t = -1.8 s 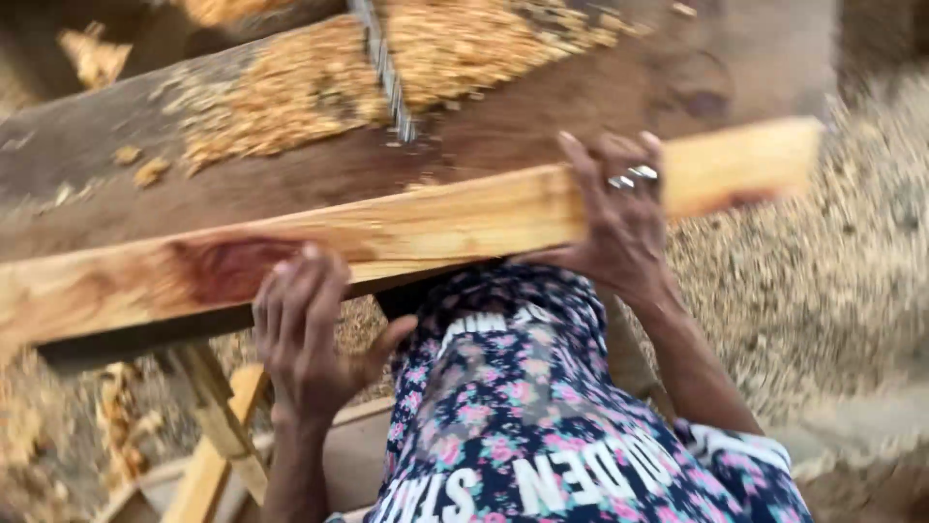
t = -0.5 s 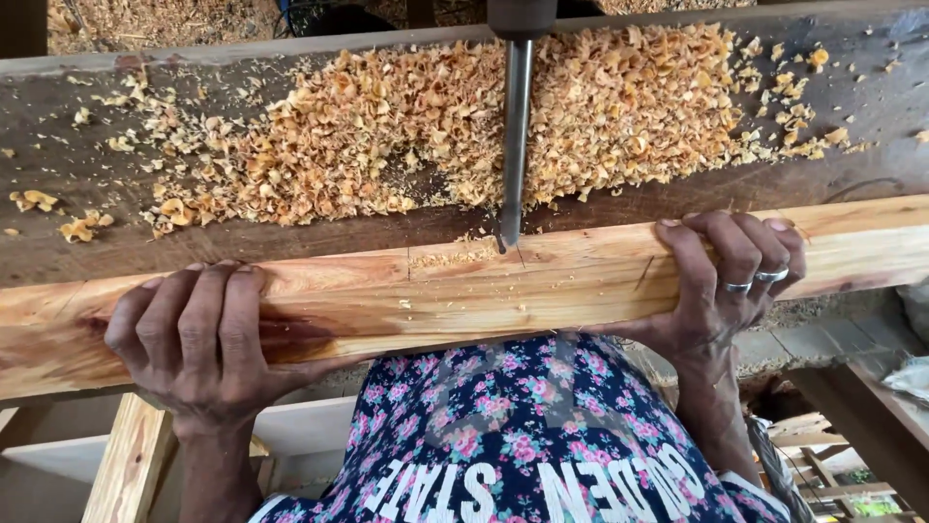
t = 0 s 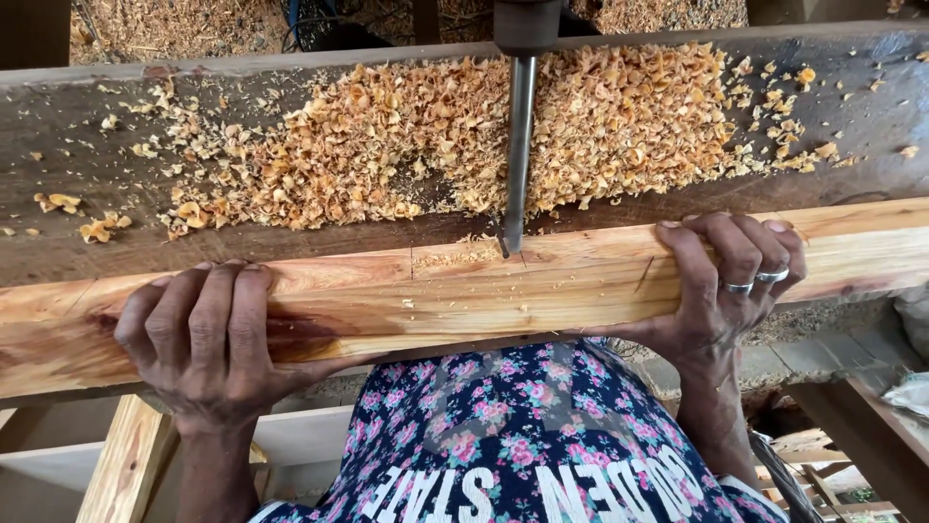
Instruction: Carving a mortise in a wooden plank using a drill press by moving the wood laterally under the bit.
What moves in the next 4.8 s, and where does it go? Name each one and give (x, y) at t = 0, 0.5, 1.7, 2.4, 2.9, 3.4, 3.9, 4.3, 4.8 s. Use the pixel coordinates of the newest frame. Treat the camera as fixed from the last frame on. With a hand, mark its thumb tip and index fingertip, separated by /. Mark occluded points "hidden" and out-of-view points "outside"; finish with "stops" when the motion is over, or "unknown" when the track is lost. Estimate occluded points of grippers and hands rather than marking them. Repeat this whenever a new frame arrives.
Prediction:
long wooden plank with reddish knot: (453, 296) (451, 294) (452, 287) (452, 275) (451, 267) (454, 285) (470, 305) (464, 295) (462, 287)
left hand: (352, 357)/(263, 276) (338, 346)/(263, 274) (315, 325)/(252, 262) (332, 325)/(247, 244) (310, 302)/(246, 242) (361, 346)/(242, 248) (369, 355)/(283, 283) (362, 348)/(275, 272) (356, 339)/(274, 268)
right hand: (590, 318)/(671, 225) (595, 309)/(671, 222) (603, 296)/(674, 212) (613, 284)/(682, 195) (615, 293)/(686, 189) (585, 315)/(681, 209) (593, 327)/(677, 241) (593, 322)/(678, 227) (592, 321)/(677, 224)

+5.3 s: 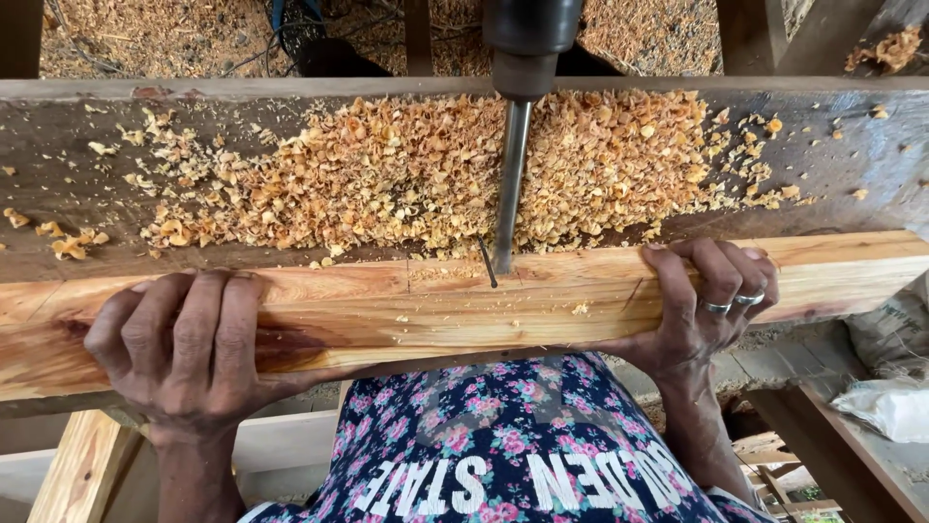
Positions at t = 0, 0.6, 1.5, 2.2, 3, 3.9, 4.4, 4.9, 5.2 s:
long wooden plank with reddish knot: (447, 311) (449, 314) (451, 306) (451, 304) (437, 291) (447, 299) (447, 294) (451, 313) (449, 297)
left hand: (337, 357)/(250, 285) (335, 366)/(258, 286) (348, 355)/(255, 280) (349, 355)/(253, 277) (335, 354)/(234, 260) (355, 354)/(248, 265) (349, 348)/(245, 257) (349, 371)/(255, 280) (352, 361)/(246, 269)
right hand: (574, 345)/(650, 252) (574, 349)/(649, 264) (572, 344)/(657, 249) (571, 337)/(657, 244) (578, 338)/(660, 228) (583, 323)/(667, 230) (595, 328)/(672, 220) (568, 350)/(653, 261) (586, 338)/(670, 227)

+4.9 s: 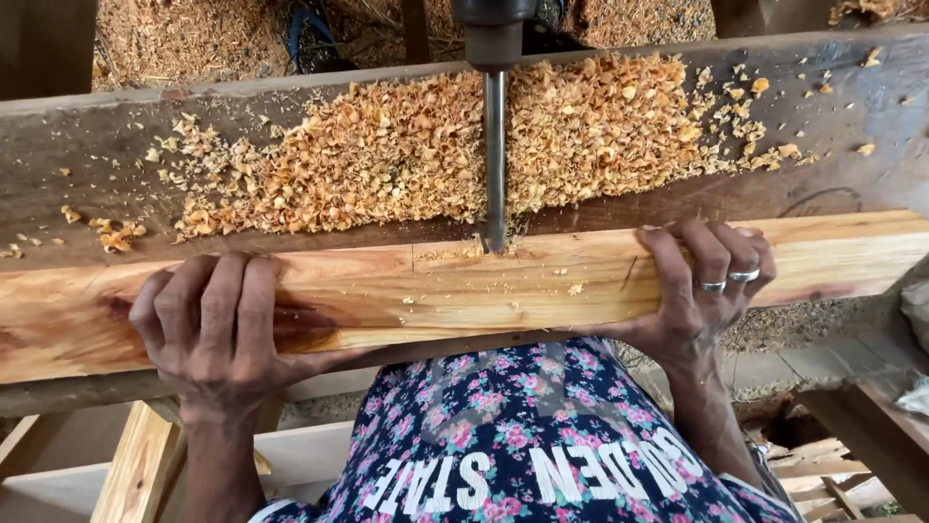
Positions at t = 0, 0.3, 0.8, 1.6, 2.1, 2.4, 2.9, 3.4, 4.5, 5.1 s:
long wooden plank with reddish knot: (451, 292) (447, 275) (445, 297) (440, 272) (437, 285) (444, 330) (435, 316) (446, 300) (440, 269) (445, 285)
left hand: (358, 349)/(270, 267) (359, 338)/(263, 257) (352, 348)/(263, 268) (349, 332)/(257, 249) (351, 351)/(258, 263) (410, 312)/(353, 292) (382, 215)/(328, 207) (424, 351)/(349, 276) (407, 318)/(344, 250) (421, 335)/(347, 254)
right hand: (570, 326)/(648, 233) (583, 310)/(659, 197) (569, 318)/(647, 231) (591, 283)/(650, 195) (572, 317)/(649, 218) (556, 358)/(631, 271) (545, 351)/(637, 276) (526, 337)/(597, 246) (527, 309)/(602, 206) (536, 321)/(607, 224)

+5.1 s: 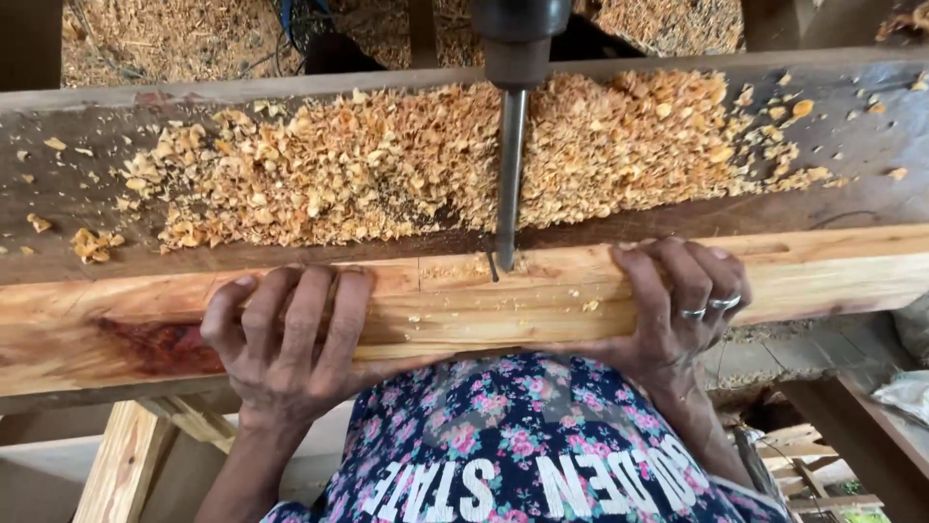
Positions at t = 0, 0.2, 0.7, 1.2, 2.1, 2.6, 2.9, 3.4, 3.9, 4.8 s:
long wooden plank with reddish knot: (457, 305) (455, 295) (467, 293) (470, 289) (447, 296) (483, 293) (505, 293) (474, 298) (445, 306) (462, 300)
left hand: (431, 359)/(354, 270) (433, 348)/(351, 264) (444, 352)/(362, 269) (438, 345)/(366, 250) (380, 348)/(300, 260) (412, 356)/(336, 259) (434, 350)/(362, 253) (378, 340)/(327, 262) (364, 365)/(285, 266) (381, 360)/(308, 263)
right hand: (551, 344)/(631, 245) (553, 332)/(637, 223) (558, 331)/(644, 235) (566, 333)/(658, 221) (535, 340)/(628, 228) (574, 328)/(670, 222) (595, 326)/(694, 217) (564, 340)/(656, 234) (535, 349)/(618, 237) (552, 348)/(640, 233)

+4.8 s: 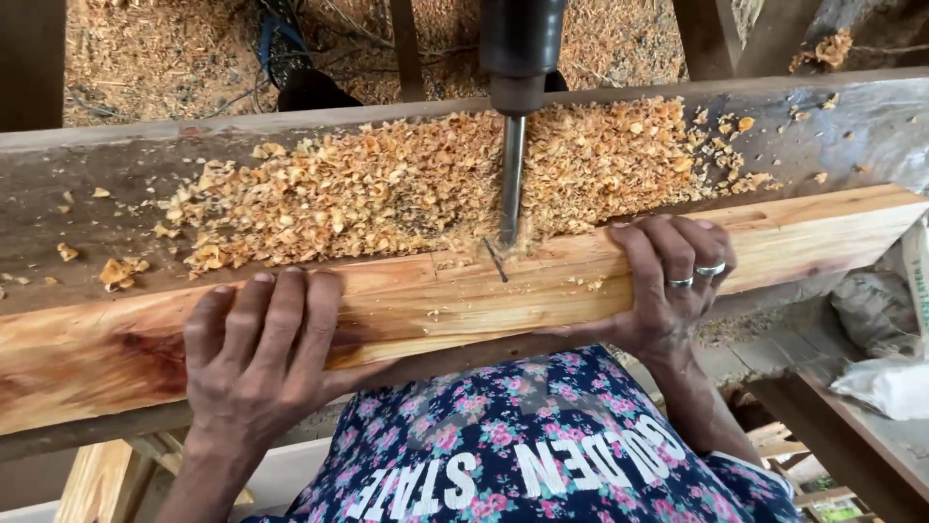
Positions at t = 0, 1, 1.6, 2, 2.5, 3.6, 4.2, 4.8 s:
long wooden plank with reddish knot: (470, 301) (529, 285) (466, 300) (472, 292) (497, 289) (515, 288) (452, 300) (495, 292)
left hand: (399, 362)/(326, 274) (465, 345)/(393, 254) (389, 360)/(314, 271) (395, 357)/(317, 265) (427, 351)/(352, 260) (414, 316)/(373, 259) (377, 358)/(301, 271) (408, 342)/(353, 270)
right hand: (554, 341)/(622, 232) (628, 304)/(683, 208) (557, 322)/(614, 229) (561, 328)/(624, 218) (593, 317)/(652, 211) (605, 309)/(665, 214) (547, 331)/(604, 229) (579, 324)/(643, 225)

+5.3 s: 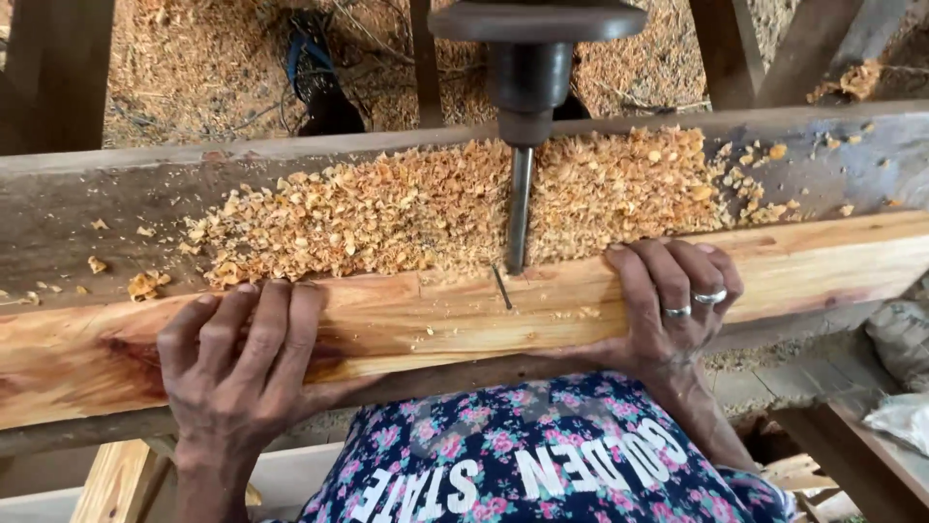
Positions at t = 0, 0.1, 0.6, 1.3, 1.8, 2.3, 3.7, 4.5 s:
long wooden plank with reddish knot: (464, 315) (468, 312) (529, 309) (479, 315) (469, 323) (541, 311) (547, 310) (472, 320)
left hand: (383, 373)/(310, 285) (388, 375)/(317, 283) (452, 369)/(383, 274) (396, 366)/(324, 279) (384, 372)/(312, 285) (457, 366)/(395, 273) (464, 364)/(399, 271) (387, 371)/(314, 284)
right hand: (555, 351)/(617, 249) (562, 353)/(623, 248) (631, 321)/(677, 237) (561, 358)/(630, 254) (552, 362)/(620, 254) (623, 343)/(685, 245) (624, 345)/(685, 239) (546, 360)/(617, 253)

